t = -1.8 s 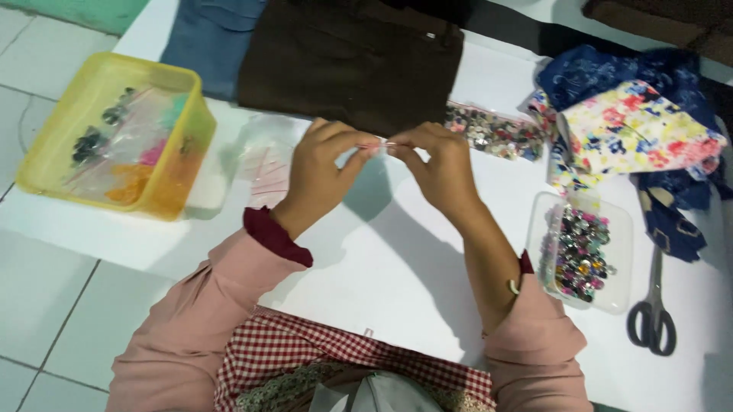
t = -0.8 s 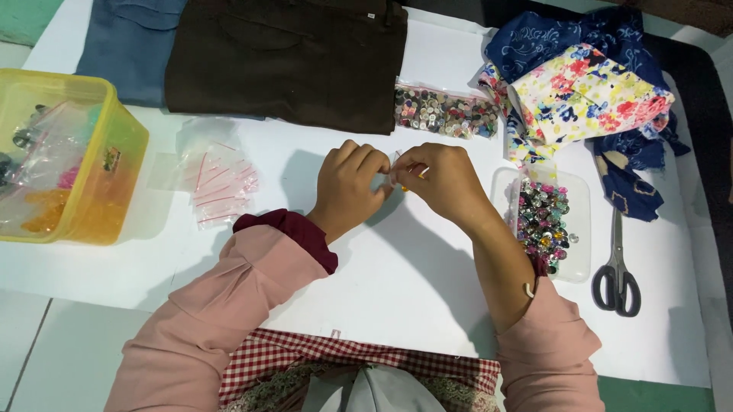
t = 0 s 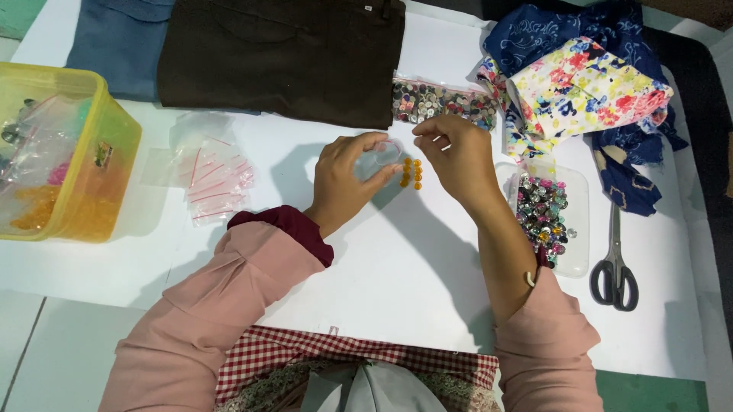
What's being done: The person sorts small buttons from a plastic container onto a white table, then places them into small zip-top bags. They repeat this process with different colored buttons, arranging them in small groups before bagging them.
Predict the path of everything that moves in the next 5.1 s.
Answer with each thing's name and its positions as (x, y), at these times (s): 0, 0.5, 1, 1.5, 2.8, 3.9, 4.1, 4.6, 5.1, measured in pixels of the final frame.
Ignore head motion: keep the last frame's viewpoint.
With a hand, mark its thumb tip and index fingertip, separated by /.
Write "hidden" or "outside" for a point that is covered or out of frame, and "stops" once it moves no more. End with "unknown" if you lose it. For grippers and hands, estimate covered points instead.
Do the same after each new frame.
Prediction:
first pair of orange buttons: (412, 162) (409, 162) (400, 154) (387, 142) hidden hidden hidden hidden hidden
third pair of orange buttons: (412, 176) (412, 176) (412, 176) (412, 176) (412, 176) (412, 176) (409, 171) (401, 157) (392, 143)
right hand: (419, 144)/(414, 133) (418, 160)/(407, 152) (417, 154)/(413, 145) (389, 148)/(390, 133) (411, 169)/(405, 164) (417, 154)/(416, 141) (421, 169)/(420, 160) (423, 167)/(419, 160) (390, 148)/(392, 134)

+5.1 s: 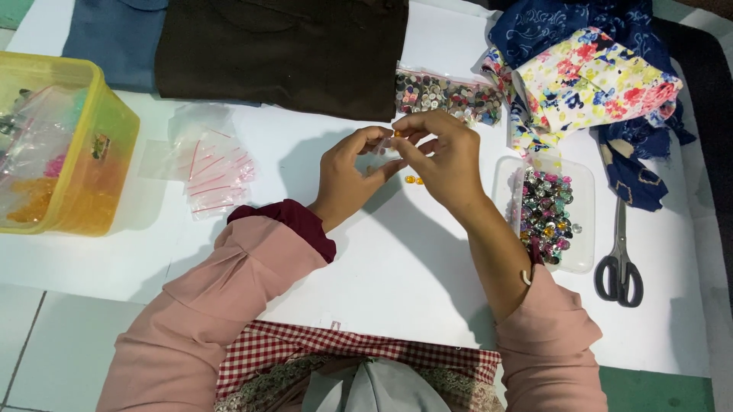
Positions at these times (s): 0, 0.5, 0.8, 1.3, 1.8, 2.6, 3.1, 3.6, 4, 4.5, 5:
small clear zip-top bag: (378, 156) (378, 156) (381, 153) (380, 152) (379, 156) (382, 159) (384, 156) (287, 177) outside outside outside
fourth pair of orange buttons: (415, 180) (415, 180) (415, 180) (408, 157) (402, 133) hidden hidden hidden hidden hidden hidden
left hand: (406, 162)/(389, 136) (402, 162)/(388, 135) (403, 161)/(390, 135) (403, 159)/(390, 134) (405, 162)/(391, 135) (397, 164)/(393, 135) (399, 158)/(393, 147) (320, 180)/(310, 176) (85, 209)/(65, 198) outside (3, 206)/(9, 209)
right hand: (394, 140)/(396, 125) (403, 140)/(403, 127) (424, 175)/(416, 163) (419, 174)/(418, 168) (401, 139)/(399, 124) (392, 163)/(392, 156) (406, 139)/(400, 116) (314, 166)/(313, 151) (76, 189)/(91, 180) (22, 176)/(4, 174) (60, 200)/(57, 201)

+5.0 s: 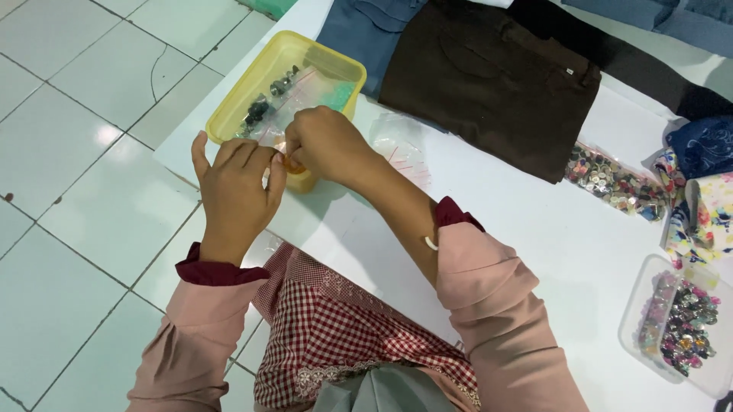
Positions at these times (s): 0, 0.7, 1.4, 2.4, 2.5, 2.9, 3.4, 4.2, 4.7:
small clear zip-top bag: (286, 154) (332, 164) hidden hidden hidden hidden hidden hidden hidden
left hand: (275, 154)/(273, 157) (429, 186)/(432, 177) (693, 324)/(710, 320) (696, 327)/(717, 319) (711, 306)/(723, 302) (698, 304)/(715, 296) (699, 308)/(701, 294) (697, 305)/(702, 306) (729, 314)/outside
right hand: (298, 160)/(296, 161) (462, 221)/(463, 214) outside (708, 338)/(710, 324) (719, 332)/(720, 320) (720, 313)/(719, 298) (721, 313)/(715, 303) (709, 315)/(713, 305) (730, 313)/outside

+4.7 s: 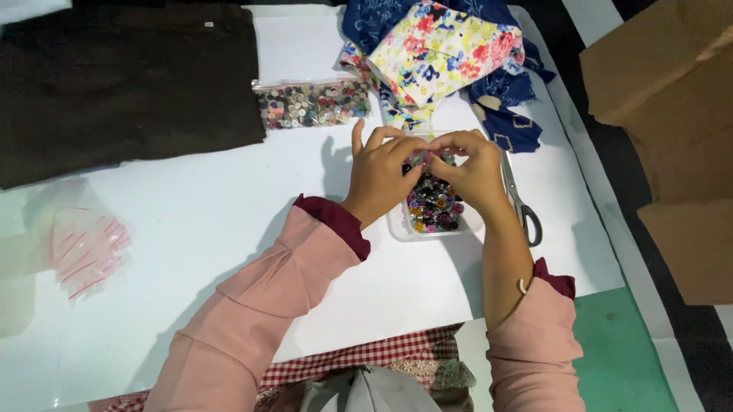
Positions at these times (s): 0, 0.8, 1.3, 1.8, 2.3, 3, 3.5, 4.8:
pink button: (431, 157) (301, 177) stops
left hand: (420, 162)/(428, 149) (293, 180)/(290, 174) (295, 183)/(293, 175) (283, 181)/(288, 178) (282, 177)/(285, 176) (300, 186)/(309, 176) (412, 174)/(415, 168) (428, 161)/(427, 159)
right hand: (426, 159)/(432, 150) (295, 178)/(293, 166) (298, 180)/(296, 171) (301, 179)/(297, 171) (301, 178)/(295, 169) (335, 166)/(325, 157) (444, 150)/(449, 146) (443, 154)/(444, 150)

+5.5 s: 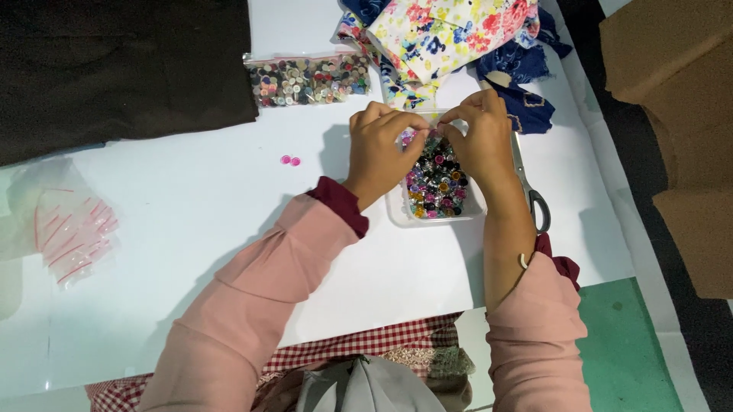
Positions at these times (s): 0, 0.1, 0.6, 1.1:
pink button: (425, 132) (406, 132) (287, 168) (283, 168)
pink button: (440, 127) (438, 124) (322, 168) (297, 168)
left hand: (422, 132)/(425, 130) (402, 135)/(403, 133) (283, 169)/(285, 170) (279, 171)/(279, 170)
right hand: (444, 128)/(447, 124) (441, 125)/(444, 122) (327, 170)/(322, 164) (305, 172)/(305, 164)

